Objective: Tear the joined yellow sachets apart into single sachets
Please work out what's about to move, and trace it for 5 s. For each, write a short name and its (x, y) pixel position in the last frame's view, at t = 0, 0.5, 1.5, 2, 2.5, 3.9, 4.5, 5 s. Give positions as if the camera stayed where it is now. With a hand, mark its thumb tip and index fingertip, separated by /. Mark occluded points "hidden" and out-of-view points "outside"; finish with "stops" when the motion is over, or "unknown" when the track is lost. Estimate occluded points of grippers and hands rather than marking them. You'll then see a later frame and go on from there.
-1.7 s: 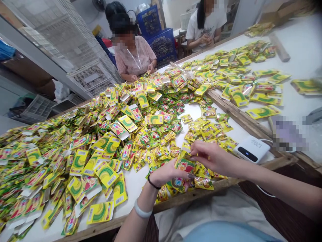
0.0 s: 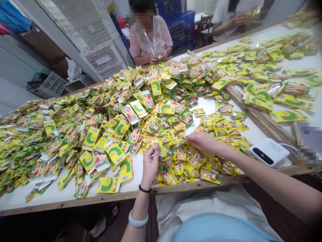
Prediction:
yellow-green small carton: (116, 153) (116, 153) (114, 150) (171, 155) (176, 160) hidden hidden hidden
yellow-green small carton: (121, 129) (121, 129) (121, 129) (121, 129) (121, 129) (121, 129) (124, 134) (171, 147)
yellow sachets: (179, 141) (175, 153) (186, 150) (179, 132) (185, 153) hidden hidden hidden
yellow sachets: hidden hidden hidden hidden hidden (178, 146) (191, 144) (178, 157)
left hand: (159, 150)/(159, 149) (176, 157)/(173, 150) (124, 150)/(100, 146) (185, 162)/(182, 157) (190, 165)/(188, 156) (174, 148)/(176, 145) (140, 144)/(141, 131) (156, 150)/(161, 149)
right hand: (190, 143)/(185, 144) (179, 154)/(185, 156) (198, 152)/(195, 155) (181, 141)/(177, 139) (189, 157)/(180, 153) (188, 147)/(192, 149) (190, 145)/(190, 146) (180, 164)/(174, 160)

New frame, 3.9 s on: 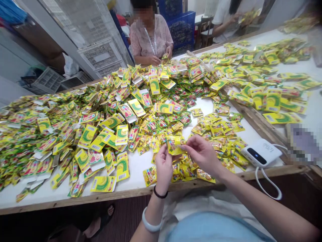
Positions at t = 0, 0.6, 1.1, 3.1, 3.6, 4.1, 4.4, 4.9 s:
yellow-green small carton: (122, 134) (122, 131) (165, 147) hidden hidden hidden hidden hidden
yellow-green small carton: (122, 166) (122, 166) (122, 166) (122, 166) (125, 161) (153, 154) (154, 153) (160, 167)
yellow sachets: (175, 145) (188, 144) (175, 155) hidden hidden hidden hidden hidden
yellow sachets: hidden hidden hidden hidden (200, 132) (177, 153) (173, 153) (173, 154)
left hand: (171, 147)/(173, 144) (137, 142)/(138, 130) (154, 148)/(159, 148) (117, 173)/(111, 170) (128, 163)/(124, 157) (161, 160)/(163, 155) stops
right hand: (185, 146)/(189, 148) (187, 144)/(187, 145) (177, 163)/(171, 158) unknown

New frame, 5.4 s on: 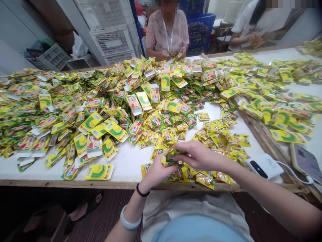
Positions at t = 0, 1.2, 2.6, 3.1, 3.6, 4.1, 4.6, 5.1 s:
yellow-green small carton: (170, 159) (270, 109) hidden hidden hidden hidden hidden hidden
yellow-green small carton: (116, 130) (116, 130) (101, 127) (159, 144) (173, 159) (184, 158) (306, 96) (295, 108)
yellow sachets: hidden hidden (178, 146) (178, 129) hidden hidden hidden hidden
left hand: (181, 166)/(180, 159) (173, 142)/(172, 130) (117, 135)/(126, 127) (168, 150)/(168, 145) (182, 163)/(182, 154) (191, 169)/(189, 147) (186, 123)/(187, 114) (168, 124)/(164, 130)
right hand: (174, 158)/(175, 158) (256, 116)/(261, 104) (191, 147)/(184, 149) (178, 133)/(178, 128) (182, 157)/(173, 161) (192, 165)/(188, 171) (284, 111)/(292, 98) (212, 136)/(211, 138)

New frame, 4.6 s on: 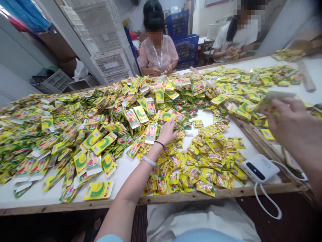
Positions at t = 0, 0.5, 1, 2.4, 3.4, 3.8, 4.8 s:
yellow-green small carton: (272, 102) (265, 113) (265, 113) (265, 113) (265, 113) (265, 113) hidden
yellow-green small carton: (151, 133) (151, 133) (151, 133) (156, 138) (181, 161) (186, 168) hidden
yellow sachets: hidden (200, 137) (178, 150) (187, 145) hidden hidden hidden
left hand: (181, 132)/(181, 123) (164, 134)/(161, 141) (180, 151)/(180, 153) (161, 138)/(163, 133) (190, 173)/(189, 165) (198, 181)/(195, 163) (162, 147)/(162, 143)
right hand: (263, 115)/(267, 102) (207, 143)/(206, 144) (187, 148)/(182, 149) (187, 152)/(183, 147) (194, 161)/(190, 164) (194, 171)/(189, 175) (179, 163)/(182, 163)

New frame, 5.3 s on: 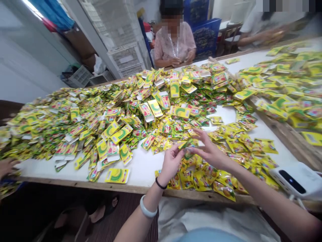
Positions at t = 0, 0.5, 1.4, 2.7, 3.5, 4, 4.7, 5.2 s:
yellow-green small carton: (122, 134) (124, 134) (188, 154) (269, 108) hidden hidden hidden hidden
yellow-green small carton: (113, 151) (113, 151) (113, 151) (113, 151) (113, 151) (113, 151) (112, 153) (168, 154)
yellow sachets: (185, 144) (202, 158) (192, 142) hidden hidden hidden hidden hidden
yellow sachets: hidden hidden hidden hidden (208, 128) (191, 136) (200, 145) (195, 154)
left hand: (189, 151)/(190, 146) (126, 138)/(123, 129) (200, 163)/(197, 156) (187, 149)/(185, 140) (182, 131)/(181, 130) (190, 140)/(192, 139) (112, 160)/(109, 150) (152, 151)/(160, 149)
right hand: (191, 150)/(190, 137) (212, 159)/(207, 161) (195, 146)/(192, 142) (263, 118)/(264, 104) (209, 129)/(207, 131) (198, 139)/(200, 133) (203, 151)/(202, 152) (196, 159)/(188, 154)

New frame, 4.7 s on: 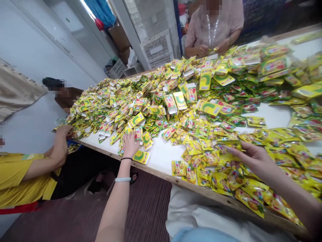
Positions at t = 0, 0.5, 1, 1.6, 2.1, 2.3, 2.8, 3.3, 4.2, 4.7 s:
yellow-green small carton: (137, 135) (191, 146) (200, 148) (221, 174) (254, 162) outside hidden hidden hidden hidden
yellow-green small carton: (209, 108) (209, 108) (209, 108) (209, 108) (209, 108) (209, 108) (209, 108) (209, 108) (209, 105) (227, 110)
yellow sachets: (227, 145) (220, 153) (226, 161) hidden hidden hidden hidden hidden hidden hidden
yellow sachets: hidden hidden hidden hidden hidden hidden (221, 122) (206, 123) (256, 125) (290, 145)
left hand: (137, 141)/(136, 133) (173, 141)/(181, 140) (204, 148)/(207, 140) (230, 189)/(228, 172) (237, 173)/(232, 142) (205, 135)/(206, 125) (194, 122)/(194, 117) (203, 120)/(206, 122) (219, 105)/(207, 104) (211, 110)/(206, 109)
right hand: (230, 152)/(228, 153) (221, 158)/(211, 151) (230, 160)/(224, 157) (231, 173)/(221, 168) (284, 170)/(269, 171) outside (222, 122)/(220, 124) (213, 120)/(212, 126) (247, 128)/(247, 127) (283, 147)/(280, 142)

